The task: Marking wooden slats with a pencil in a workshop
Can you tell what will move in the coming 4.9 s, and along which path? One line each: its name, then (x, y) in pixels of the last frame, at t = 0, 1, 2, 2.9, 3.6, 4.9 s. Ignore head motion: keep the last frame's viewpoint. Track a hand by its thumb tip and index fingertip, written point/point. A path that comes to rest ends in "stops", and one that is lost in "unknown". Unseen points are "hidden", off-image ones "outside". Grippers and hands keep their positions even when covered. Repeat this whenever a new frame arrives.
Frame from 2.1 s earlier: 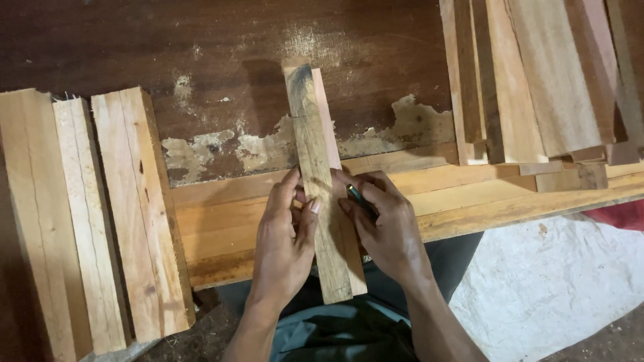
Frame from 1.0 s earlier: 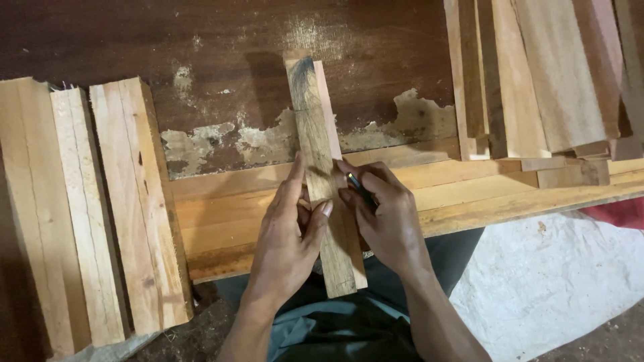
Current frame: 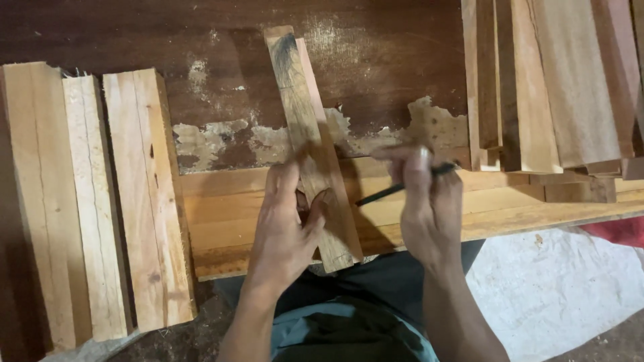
wooden guide slat with dark stain: (308, 151) (308, 147) (309, 148) (309, 146) (309, 149) (310, 176)
pinkish wooden slat: (328, 151) (329, 148) (328, 148) (331, 147) (331, 150) (331, 176)
dark green pencil: (404, 185) (384, 211) (399, 231) (396, 222) (391, 186) (367, 209)
left hand: (321, 210)/(307, 144) (317, 212)/(317, 146) (317, 219)/(317, 148) (321, 205)/(319, 147) (323, 199)/(319, 150) (326, 224)/(313, 169)
right hand: (417, 154)/(377, 162) (373, 206)/(354, 191) (387, 224)/(364, 213) (381, 219)/(364, 206) (379, 184)/(359, 166) (362, 226)/(340, 200)

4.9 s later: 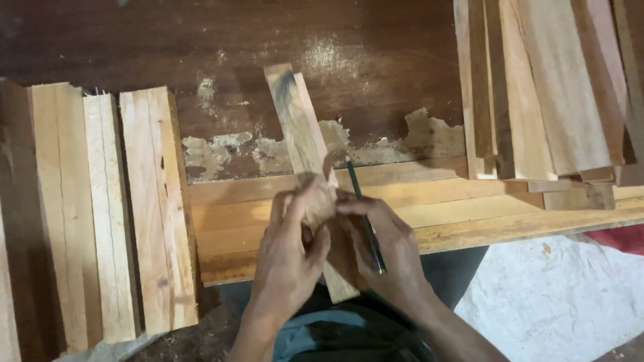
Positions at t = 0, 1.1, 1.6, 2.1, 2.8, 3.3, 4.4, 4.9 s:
wooden guide slat with dark stain: (311, 183) (318, 203) (320, 206) (319, 207) (316, 205) (319, 207) (316, 199) (323, 223)
pinkish wooden slat: (331, 183) (336, 202) (337, 204) (337, 205) (334, 202) (338, 205) (334, 198) (342, 220)
dark green pencil: (365, 215) (380, 194) (364, 149) (390, 222) (392, 248) (365, 157) (356, 182) (362, 205)
left hand: (327, 230)/(314, 176) (318, 181)/(315, 145) (315, 190)/(310, 156) (304, 219)/(311, 148) (309, 193)/(311, 148) (314, 208)/(315, 165) (316, 190)/(319, 150) (315, 175)/(310, 138)
right hand: (361, 232)/(340, 206) (369, 198)/(356, 186) (350, 143)/(337, 132) (375, 215)/(356, 229) (370, 236)/(350, 231) (356, 151)/(334, 151) (340, 184)/(325, 165) (365, 240)/(341, 195)

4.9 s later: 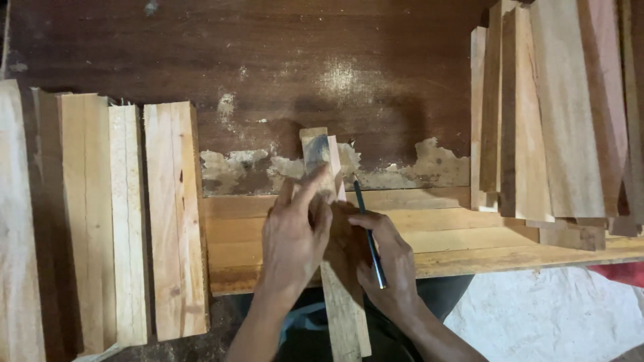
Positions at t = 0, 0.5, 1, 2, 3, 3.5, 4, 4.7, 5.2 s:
wooden guide slat with dark stain: (331, 246) (334, 247) (332, 245) (334, 246) (333, 247) (334, 244) (333, 248) (393, 220) (380, 222)
pinkish wooden slat: (349, 245) (351, 245) (349, 241) (350, 243) (348, 244) (348, 241) (350, 251) (344, 267) (343, 261)
dark green pencil: (369, 232) (383, 165) (372, 164) (391, 194) (372, 151) (391, 213) (430, 245) (431, 224) (405, 218)
left hand: (326, 199)/(324, 164) (327, 200)/(326, 170) (323, 199)/(326, 168) (320, 225)/(326, 168) (326, 196)/(326, 164) (323, 218)/(326, 161) (311, 212)/(324, 163) (333, 197)/(325, 167) (362, 222)/(313, 183)
right hand: (369, 265)/(350, 222) (369, 163)/(357, 153) (357, 155)/(342, 148) (369, 187)/(354, 180) (355, 149)/(346, 134) (370, 206)/(358, 199) (414, 243)/(388, 223) (411, 227)/(410, 200) (398, 240)/(392, 198)

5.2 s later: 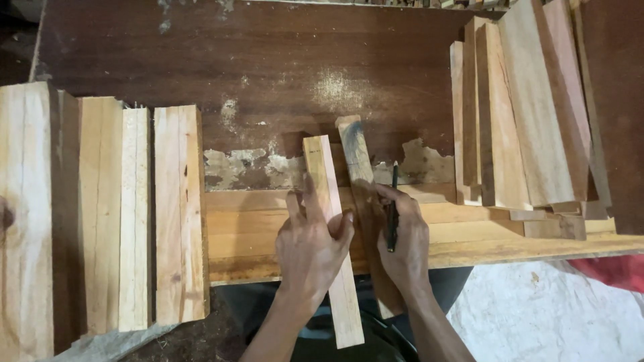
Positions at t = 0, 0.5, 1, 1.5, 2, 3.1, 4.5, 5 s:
pinkish wooden slat: (333, 241) (315, 242) (182, 226) (157, 207) (152, 200) (138, 221) stops
dark green pencil: (392, 207) (342, 236) (162, 248) (135, 218) (142, 207) (474, 230) hidden hidden
left hand: (352, 211)/(306, 175) (327, 213)/(284, 171) (160, 212)/(118, 179) (132, 222)/(111, 184) (138, 226)/(125, 200) (422, 208)/(418, 179) outside outside
right hand: (387, 229)/(379, 188) (330, 238)/(316, 209) (130, 272)/(144, 211) (114, 228)/(124, 190) (122, 217)/(130, 180) (486, 204)/(450, 186) outside/(637, 201) outside

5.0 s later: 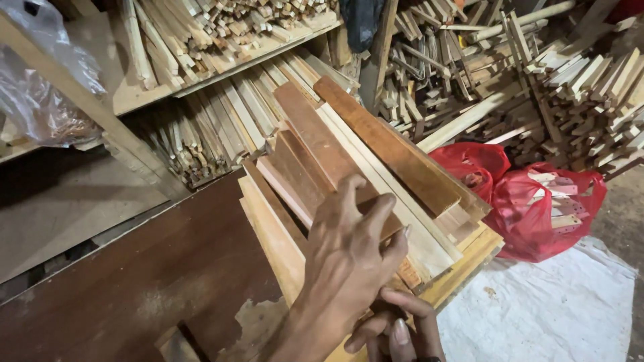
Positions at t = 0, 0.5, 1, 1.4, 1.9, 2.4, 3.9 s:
wooden guide slat with dark stain: (181, 350) (181, 350) (181, 350) (181, 350) (181, 350) (181, 350) outside
dark green pencil: hidden (336, 338) outside outside outside outside outside
pale wooden slat with brown side: (337, 166) (253, 286) outside outside outside outside outside
left hand: (404, 227)/(387, 201) outside outside outside outside outside outside
right hand: (398, 326)/(384, 295) (305, 324)/(295, 288) outside outside outside outside outside

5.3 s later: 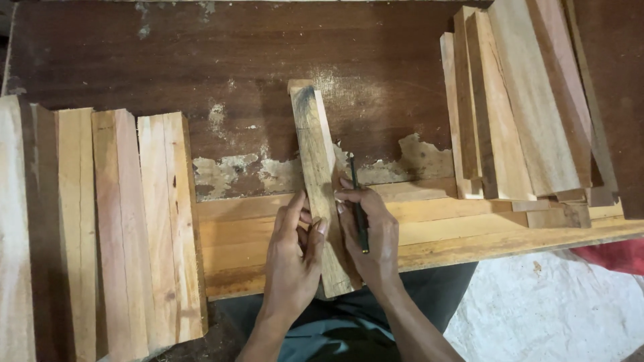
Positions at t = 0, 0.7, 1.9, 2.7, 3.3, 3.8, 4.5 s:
dark green pencil: (358, 203) (363, 206) (395, 209) (408, 284) (392, 239) (417, 240) (424, 251)
left hand: (322, 222)/(305, 190) (327, 232)/(305, 191) (324, 235)/(321, 197) (315, 263)/(321, 196) (325, 241)/(327, 193) (315, 258)/(329, 200) (333, 248)/(328, 197)
right hand: (346, 210)/(336, 197) (348, 216)/(337, 203) (385, 208)/(367, 198) (388, 272)/(367, 268) (373, 235)/(360, 230) (391, 231)/(375, 241) (393, 239)/(375, 252)

